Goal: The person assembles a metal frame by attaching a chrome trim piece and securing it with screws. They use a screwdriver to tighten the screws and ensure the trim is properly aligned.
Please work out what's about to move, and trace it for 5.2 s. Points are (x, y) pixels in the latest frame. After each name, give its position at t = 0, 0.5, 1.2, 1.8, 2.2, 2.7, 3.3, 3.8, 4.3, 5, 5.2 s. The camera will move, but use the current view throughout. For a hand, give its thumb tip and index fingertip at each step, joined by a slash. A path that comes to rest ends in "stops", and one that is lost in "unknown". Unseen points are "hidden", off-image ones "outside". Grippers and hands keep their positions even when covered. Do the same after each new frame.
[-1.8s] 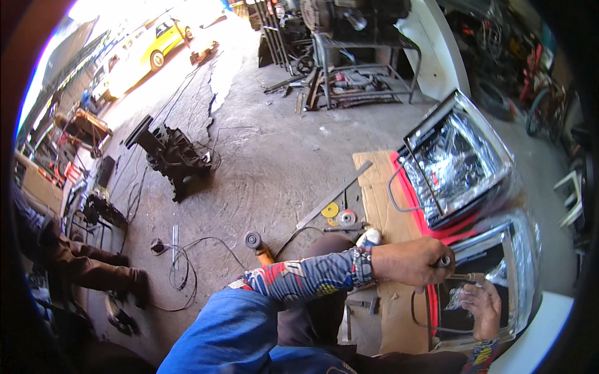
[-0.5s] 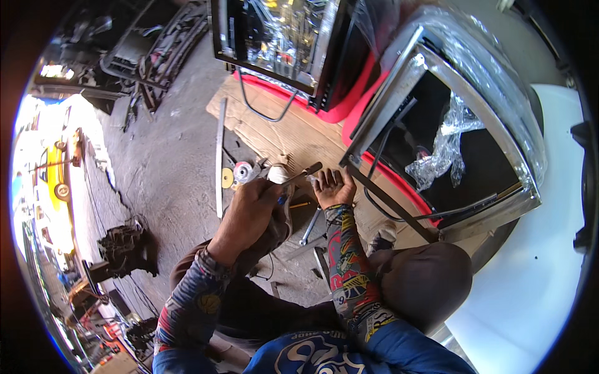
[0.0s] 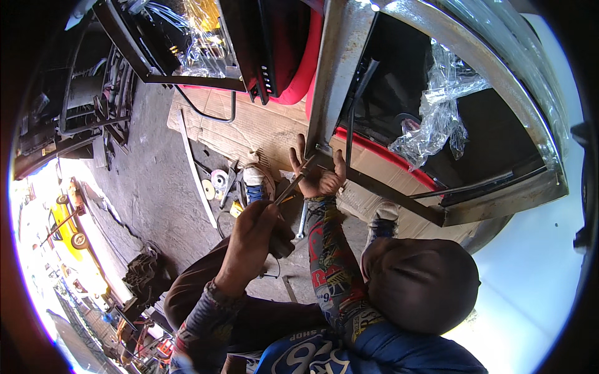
left hand: (272, 206)/(282, 217) (281, 194)/(290, 201) (291, 195)/(290, 189) (272, 206)/(285, 225) (275, 199)/(275, 202) (290, 224)/(293, 213) (282, 217)/(288, 203) (297, 225)/(302, 213) (277, 214)/(282, 194) (290, 211)/(293, 199) (293, 202)/(295, 196)
right hand: (340, 152)/(316, 135) (346, 161)/(319, 139) (338, 148)/(315, 134) (299, 147)/(289, 160) (298, 148)/(287, 159) (297, 148)/(291, 159) (294, 153)/(284, 164) (300, 150)/(286, 160) (302, 159)/(297, 164) (308, 165)/(294, 160) (322, 163)/(312, 156)

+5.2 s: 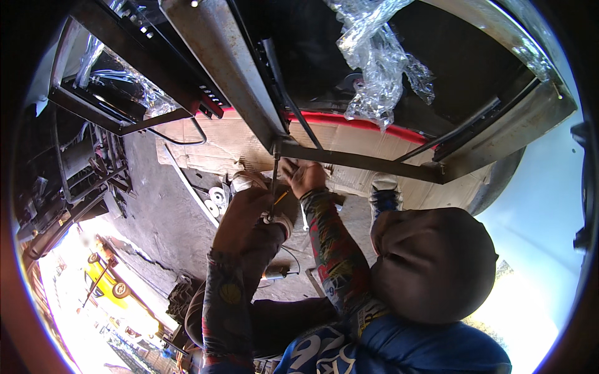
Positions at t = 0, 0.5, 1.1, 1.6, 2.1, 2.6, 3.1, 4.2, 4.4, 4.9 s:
metal T-handle socket wrench: (274, 180) (274, 177) (275, 175) (278, 184) (274, 187) (271, 192) (264, 182) (270, 190) (268, 185) (273, 189)
left hand: (271, 202)/(275, 195) (270, 194)/(272, 193) (277, 195)/(272, 194) (277, 184)/(279, 187) (275, 180)/(268, 180) (237, 203)/(231, 205) (275, 220)/(270, 197) (261, 215)/(269, 211) (275, 219)/(275, 205) (277, 227)/(277, 216)
right hand: (300, 152)/(289, 148) (311, 125)/(282, 120) (308, 126)/(281, 124) (308, 127)/(278, 125) (309, 131)/(277, 130) (311, 134)/(277, 127) (312, 135)/(279, 128) (315, 137)/(281, 130) stops

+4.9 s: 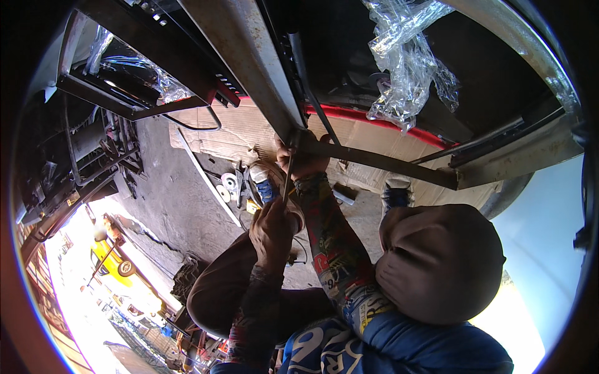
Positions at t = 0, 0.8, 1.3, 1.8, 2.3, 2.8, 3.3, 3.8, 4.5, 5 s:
metal T-handle socket wrench: (287, 180) (283, 176) (286, 179) (286, 181) (286, 179) (285, 180) (291, 181) (285, 171) (203, 196) (139, 206)
left hand: (289, 218)/(289, 207) (291, 215)/(284, 189) (279, 209)/(275, 198) (272, 202)/(279, 203) (289, 221)/(290, 206) (284, 211)/(278, 203) (278, 199)/(298, 204) (280, 200)/(280, 192) (179, 223)/(200, 212) (119, 200)/(136, 185)
right hand: (333, 134)/(298, 121) (333, 133)/(299, 120) (333, 132)/(299, 122) (334, 134)/(299, 120) (336, 133)/(305, 123) (333, 132)/(301, 119) (323, 131)/(303, 125) (330, 131)/(307, 122) (288, 146)/(276, 153) (217, 24)/(251, 43)

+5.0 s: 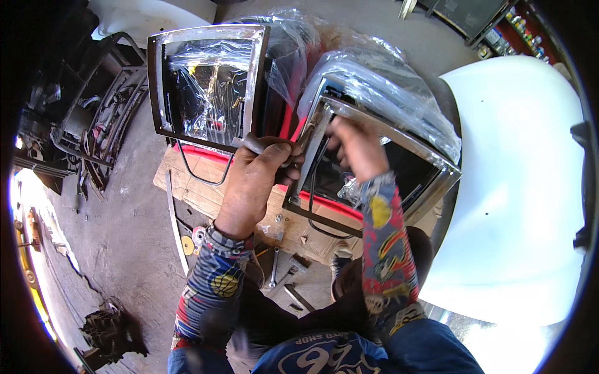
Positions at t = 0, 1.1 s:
left hand: (283, 147)/(293, 148) (311, 114)/(316, 114)
right hand: (333, 122)/(328, 134) (334, 87)/(337, 95)

